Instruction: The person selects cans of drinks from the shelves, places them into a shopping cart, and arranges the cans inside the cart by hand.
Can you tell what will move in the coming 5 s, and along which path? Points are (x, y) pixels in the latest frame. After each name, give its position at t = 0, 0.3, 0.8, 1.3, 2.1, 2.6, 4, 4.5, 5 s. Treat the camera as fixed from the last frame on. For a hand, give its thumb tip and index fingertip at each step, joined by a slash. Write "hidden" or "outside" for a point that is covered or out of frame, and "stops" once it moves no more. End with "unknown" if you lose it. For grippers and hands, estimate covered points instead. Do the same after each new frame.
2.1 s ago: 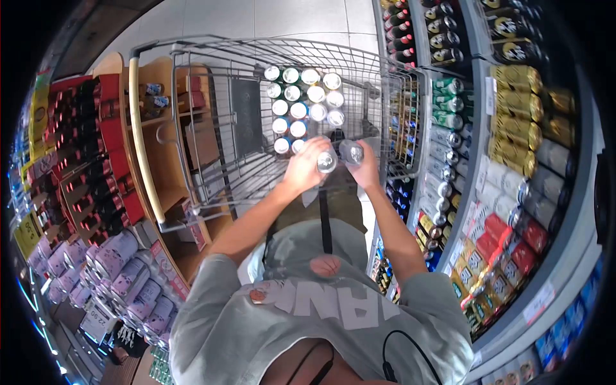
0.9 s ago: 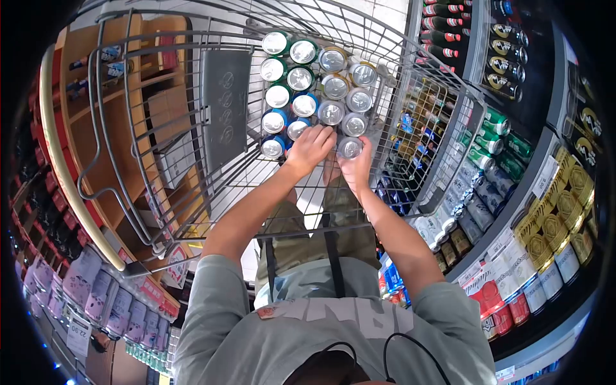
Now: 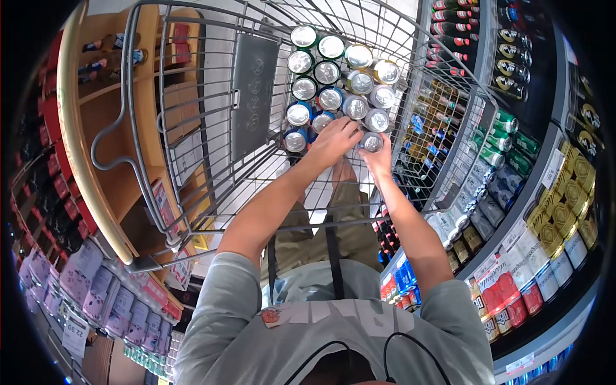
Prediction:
wire shopping cart: (284, 120) (284, 120) (284, 120) (294, 134) (334, 154) (335, 184) (305, 238) (295, 239) (295, 239)
silver drink can: (348, 132) (347, 132) (345, 126) (328, 243) stops
silver drink can: (372, 142) (368, 143) (366, 136) (343, 244) stops
blue drink can: hidden hidden hidden hidden (399, 352) (399, 352) (401, 356) (367, 374) (338, 359)
left hand: (347, 143)/(363, 132) (349, 145)/(364, 134) (347, 166)/(357, 146) (325, 241)/(321, 220) (314, 240)/(312, 223) (312, 257)/(312, 243) (299, 296)/(299, 284) (295, 331)/(298, 326) (308, 345)/(312, 342)
right hand: (357, 149)/(377, 134) (353, 149)/(376, 134) (359, 157)/(391, 137) (338, 229)/(342, 225) (343, 300)/(346, 296) (390, 369)/(394, 370) (394, 363)/(407, 366) (360, 379)/outside (336, 362)/(347, 370)

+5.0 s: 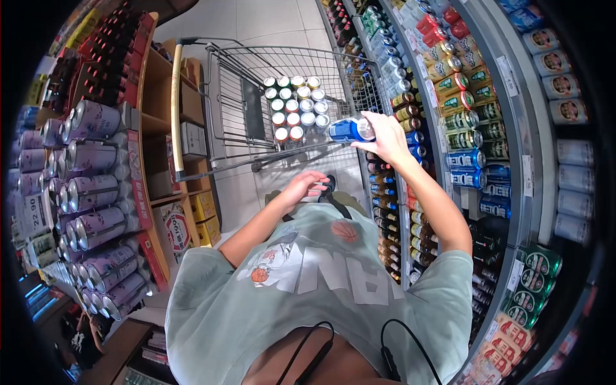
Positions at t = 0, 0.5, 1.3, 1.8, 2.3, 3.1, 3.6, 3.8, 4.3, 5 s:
silver drink can: (321, 107) (321, 107) (321, 107) (321, 107) (321, 107) (335, 119) (326, 108) (325, 109) (322, 111) (319, 111)
blue drink can: (351, 130) (317, 119) (306, 131) (306, 133) (305, 123) (303, 106) stops
left hand: (317, 177)/(323, 177) (316, 142)/(316, 136) (297, 139)/(299, 117) (300, 141)/(303, 120) (299, 141)/(303, 123) (327, 128)/(329, 111) (322, 124)/(323, 109) (317, 119)/(318, 104) (315, 99)/(316, 84) (277, 131)/(269, 126)
right hand: (356, 145)/(363, 112) (316, 131)/(317, 107) (310, 140)/(304, 125) (311, 138)/(303, 129) (301, 125)/(299, 120) (345, 122)/(344, 110) (325, 108)/(328, 96) (325, 109)/(328, 98) (321, 107)/(325, 102) (330, 112)/(324, 117)

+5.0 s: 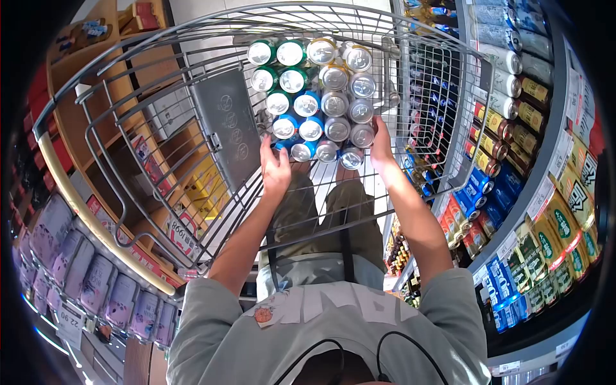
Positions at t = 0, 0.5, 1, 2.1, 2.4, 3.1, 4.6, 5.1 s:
left hand: (283, 149)/(268, 136) (296, 153)/(270, 126) (305, 148)/(282, 121) (301, 148)/(274, 123) (281, 123)/(257, 111) (275, 118)/(263, 109) (278, 88)/(254, 74) (270, 102)/(252, 93)
right hand: (379, 116)/(365, 114) (345, 159)/(377, 124) (358, 159)/(369, 120) (352, 157)/(372, 117) (378, 119)/(393, 99) (349, 117)/(375, 89) (360, 99)/(375, 85) (359, 105)/(379, 92)

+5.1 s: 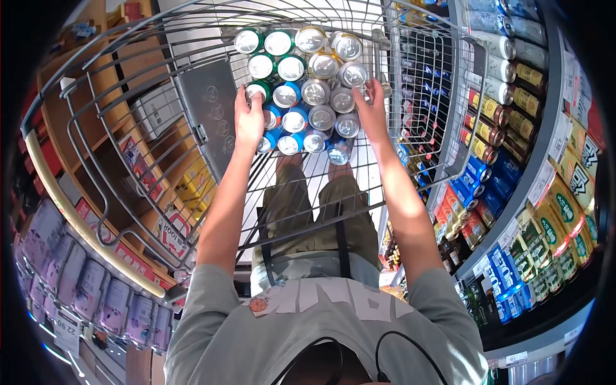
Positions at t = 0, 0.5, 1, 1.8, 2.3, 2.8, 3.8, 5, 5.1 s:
silver drink can: (347, 125) (349, 124) (350, 124) (357, 122) (362, 120) (355, 121) (361, 121) stops
blue drink can: (339, 151) (339, 151) (339, 152) (350, 148) stops
left hand: (257, 93)/(240, 85) (267, 111)/(250, 93) (266, 120)/(257, 119) (277, 136)/(261, 118) (289, 150)/(265, 121) (291, 149)/(258, 114) (291, 144)/(272, 128) (292, 147)/(260, 127) (291, 146)/(256, 122)
right hand: (351, 92)/(370, 80) (342, 124)/(358, 105) (339, 157)/(365, 119) (353, 150)/(366, 113) (355, 144)/(371, 111) (354, 144)/(366, 112) (341, 143)/(367, 119) (344, 143)/(371, 115) (344, 145)/(371, 115)

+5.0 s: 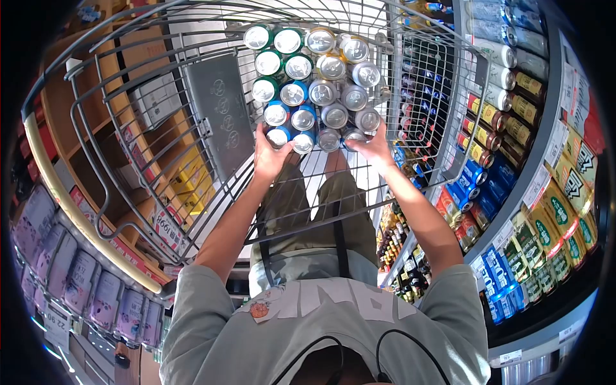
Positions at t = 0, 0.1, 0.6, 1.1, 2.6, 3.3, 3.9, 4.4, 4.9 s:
gold and white drink can: (354, 49) (354, 49) (354, 49) (354, 49) (354, 49) (354, 49) (354, 49) (354, 49) (381, 60)
left hand: (294, 142)/(262, 121) (292, 141)/(258, 115) (284, 130)/(252, 110) (257, 88)/(244, 82) (262, 48)/(249, 33) (258, 52)/(250, 38) (256, 53)/(256, 39) (257, 52)/(258, 41) (259, 55)/(247, 43)
right hand: (345, 141)/(373, 114) (346, 142)/(373, 114) (350, 138)/(369, 116) (385, 89)/(384, 83) (360, 90)/(373, 75) (358, 90)/(371, 74) (355, 92)/(372, 75) (378, 85)/(387, 78) (389, 84)/(408, 69)

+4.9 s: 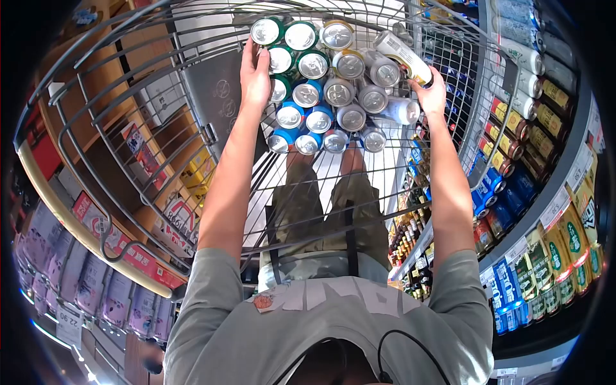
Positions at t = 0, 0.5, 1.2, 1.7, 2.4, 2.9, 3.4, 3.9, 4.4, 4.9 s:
wire shopping cart: (281, 116) (281, 116) (281, 116) (281, 116) (281, 116) (281, 116) (281, 116) (281, 116) (281, 116) (307, 95)
silver drink can: (398, 110) (398, 110) (398, 110) (400, 92) (390, 125) (374, 131) stops
blue drink can: (372, 140) (372, 140) (372, 140) (377, 132) (370, 150) (360, 150) (359, 149) (358, 156) stops
gold and white drink can: (404, 59) (391, 48) (373, 46) stops
left hand: (266, 50)/(253, 37) (272, 80)/(261, 69) (281, 91)/(252, 74) (373, 161)/(390, 145) (355, 177)/(380, 164) (367, 174)/(389, 168) (363, 172)/(376, 164) (351, 176)/(365, 171) (355, 224)/(360, 200) (350, 221)/(350, 194)
right hand: (409, 81)/(431, 66) (382, 63)/(390, 36) (390, 52)/(397, 33) (400, 78)/(415, 75) (374, 133)/(395, 112) (364, 138)/(383, 120) (383, 123)/(386, 122) (386, 124)/(384, 124) (413, 237)/(414, 230) (480, 323)/(487, 323)

